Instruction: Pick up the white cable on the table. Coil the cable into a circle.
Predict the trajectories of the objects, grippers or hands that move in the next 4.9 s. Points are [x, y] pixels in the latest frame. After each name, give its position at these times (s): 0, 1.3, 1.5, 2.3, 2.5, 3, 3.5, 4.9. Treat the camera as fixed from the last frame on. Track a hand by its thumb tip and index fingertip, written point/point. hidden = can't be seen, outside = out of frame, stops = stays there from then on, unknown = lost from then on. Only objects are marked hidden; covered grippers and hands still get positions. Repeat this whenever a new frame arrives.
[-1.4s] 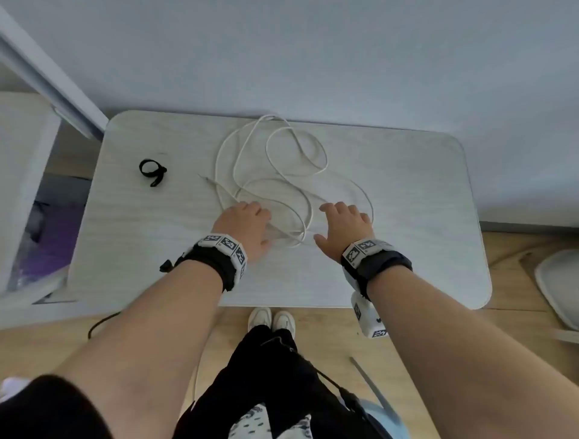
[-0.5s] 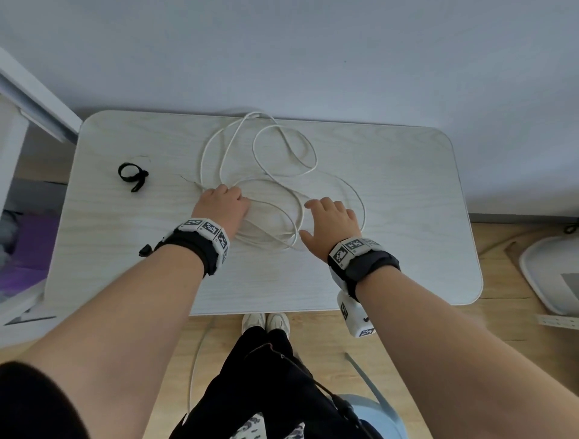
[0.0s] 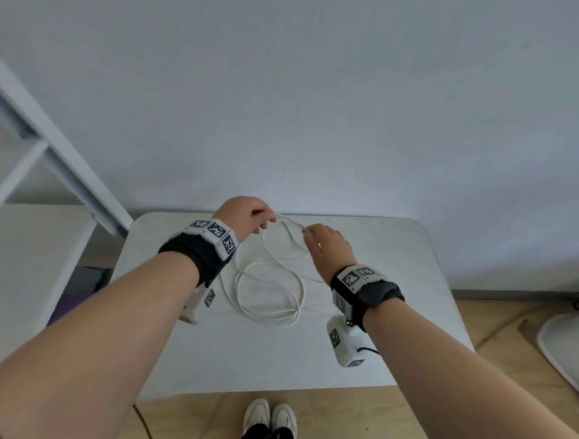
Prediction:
white cable: [275, 258] [328, 51] [319, 72] [356, 150] [361, 140] [303, 4] outside [229, 60]
left hand: [270, 214]/[274, 223] outside outside outside/[325, 3] [270, 1]/[319, 16] outside outside outside
right hand: [306, 234]/[304, 233] [378, 148]/[381, 156] [365, 140]/[367, 150] outside outside outside/[337, 24] [346, 87]/[350, 100] [269, 146]/[274, 175]

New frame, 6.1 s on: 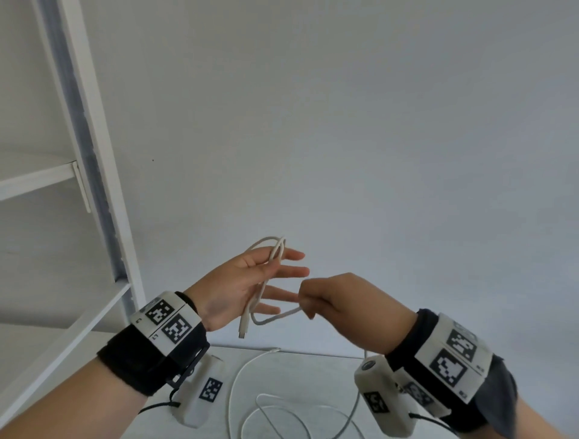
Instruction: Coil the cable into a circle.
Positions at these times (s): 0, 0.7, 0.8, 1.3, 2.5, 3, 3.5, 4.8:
white cable: [267, 276] [305, 276] [309, 275] [270, 206] [265, 244] [289, 287] [299, 286] [299, 255]
left hand: [282, 258]/[303, 258] [292, 260]/[311, 289] [295, 259]/[297, 286] [241, 169]/[254, 180] [274, 214]/[289, 223] [306, 261]/[327, 248] [305, 266]/[313, 291] [280, 212]/[283, 227]
right hand: [302, 298]/[311, 316] [303, 248]/[326, 248] [303, 248]/[329, 252] [325, 271]/[324, 285] [303, 295]/[301, 301] [309, 261]/[311, 266] [303, 272]/[343, 259] [326, 280]/[326, 290]

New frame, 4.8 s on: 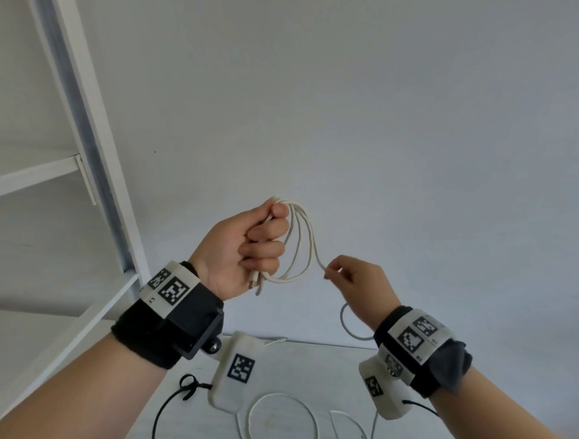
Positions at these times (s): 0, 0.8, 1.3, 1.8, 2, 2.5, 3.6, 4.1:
white cable: [299, 244] [287, 273] [270, 252] [279, 240] [281, 234] [299, 257] [253, 238] [274, 279]
left hand: [276, 200]/[278, 215] [303, 250]/[313, 264] [260, 227]/[262, 246] [276, 209]/[287, 228] [271, 215]/[281, 231] [281, 217]/[278, 239] [265, 214]/[276, 212] [291, 233]/[319, 262]
right hand: [328, 270]/[328, 280] [292, 291]/[308, 282] [340, 308]/[345, 298] [280, 325]/[267, 300] [317, 270]/[305, 284] [357, 243]/[349, 251] [295, 317]/[296, 316] [311, 256]/[312, 268]

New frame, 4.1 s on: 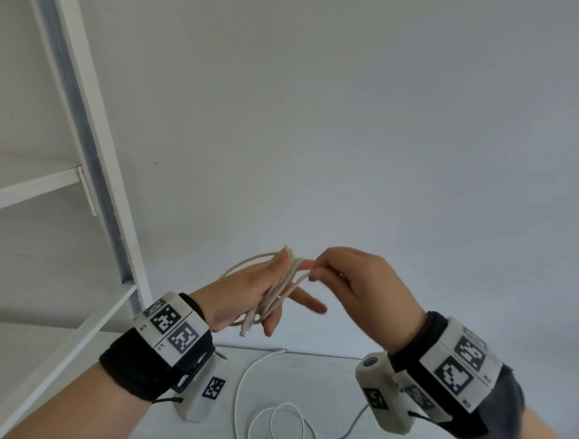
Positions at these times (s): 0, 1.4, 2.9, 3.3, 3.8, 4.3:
white cable: [275, 292] [316, 279] [295, 271] [313, 284] [320, 290] [303, 243]
left hand: [292, 246]/[320, 274] [296, 241]/[296, 267] [310, 245]/[324, 249] [302, 243]/[306, 276] [306, 239]/[307, 268] [263, 190]/[273, 215]
right hand: [313, 270]/[313, 281] [322, 253]/[311, 262] [313, 258]/[305, 261] [317, 248]/[315, 251] [326, 248]/[341, 265] [345, 272]/[342, 294]

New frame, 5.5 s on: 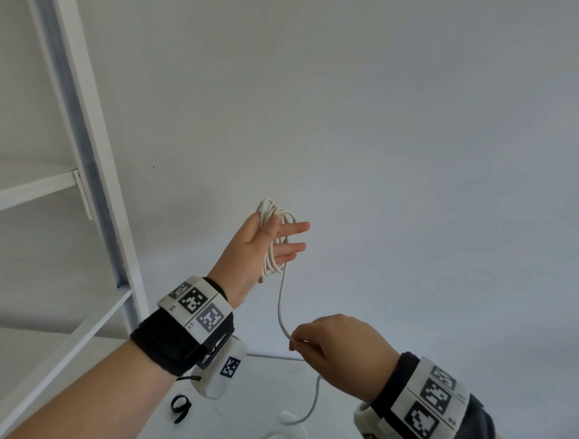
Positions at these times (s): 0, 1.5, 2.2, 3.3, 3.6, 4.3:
white cable: [274, 243] [315, 291] [235, 210] [277, 265] [287, 290] [308, 295]
left hand: [276, 213]/[292, 218] [289, 236]/[297, 263] [194, 169]/[205, 180] [284, 236]/[299, 245] [306, 252]/[324, 268] [300, 246]/[306, 286]
right hand: [296, 338]/[293, 345] [344, 258]/[344, 269] [372, 306]/[372, 305] [309, 280]/[310, 288] [305, 265]/[300, 274] [312, 249]/[329, 255]

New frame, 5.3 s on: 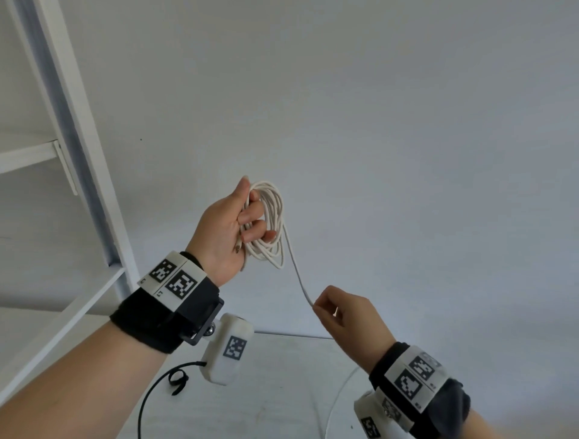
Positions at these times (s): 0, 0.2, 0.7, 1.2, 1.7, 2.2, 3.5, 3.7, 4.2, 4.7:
white cable: [271, 224] [261, 211] [266, 232] [284, 282] [298, 293] [307, 281] [257, 224] [269, 241] [296, 288] [308, 294]
left hand: [247, 176]/[257, 199] [234, 165]/[244, 185] [267, 199]/[281, 211] [303, 252]/[312, 266] [295, 252]/[296, 288] [275, 219]/[282, 254] [253, 184]/[269, 202] [277, 207]/[288, 218] [301, 256]/[318, 271] [292, 237]/[298, 286]
right hand: [316, 308]/[320, 315] [311, 333]/[293, 307] [299, 343]/[280, 323] [321, 267]/[302, 263] [322, 243]/[322, 245] [328, 245]/[337, 258] [303, 342]/[304, 336] [289, 344]/[287, 340] [331, 248]/[323, 253] [336, 245]/[342, 257]

